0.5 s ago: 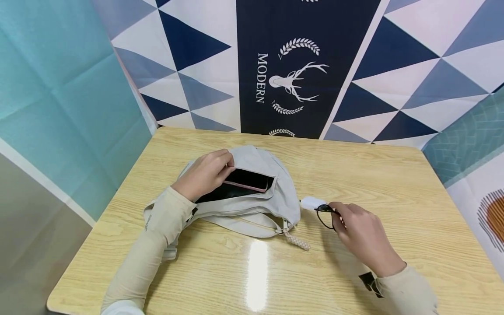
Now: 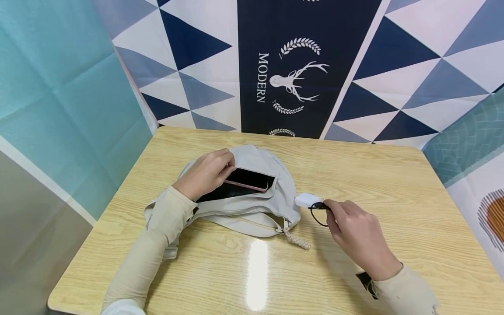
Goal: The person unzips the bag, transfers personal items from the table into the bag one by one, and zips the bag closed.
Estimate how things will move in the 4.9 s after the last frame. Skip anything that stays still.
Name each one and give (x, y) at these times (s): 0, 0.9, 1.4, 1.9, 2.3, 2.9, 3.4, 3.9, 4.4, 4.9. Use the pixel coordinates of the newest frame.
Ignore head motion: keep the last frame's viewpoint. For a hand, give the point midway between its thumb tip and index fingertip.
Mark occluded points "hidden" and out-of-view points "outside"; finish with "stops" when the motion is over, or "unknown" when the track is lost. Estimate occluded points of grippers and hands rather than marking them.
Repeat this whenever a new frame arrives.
light gray sling bag: (244, 194) (242, 194) (242, 193) (243, 193) (243, 193) (242, 193) (243, 192) (242, 193) (239, 190) (232, 192)
black eyeglasses with white tag: (322, 211) (271, 194) (248, 189) (234, 191) hidden hidden hidden hidden hidden hidden
left hand: (242, 169) (242, 170) (242, 169) (242, 170) (242, 170) (241, 167) (241, 161) (241, 167) (229, 170) (186, 188)
right hand: (336, 207) (287, 190) (263, 187) (250, 189) (243, 195) (241, 215) (235, 205) (237, 209) (240, 221) (205, 220)

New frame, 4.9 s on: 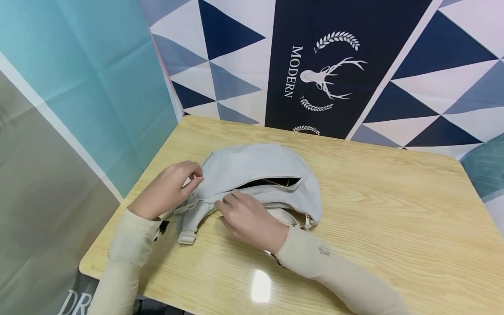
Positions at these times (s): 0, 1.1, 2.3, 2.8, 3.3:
left hand: (211, 179) (210, 208) (211, 211) stops
right hand: (228, 212) (217, 202) (257, 194) (282, 187) (304, 184)

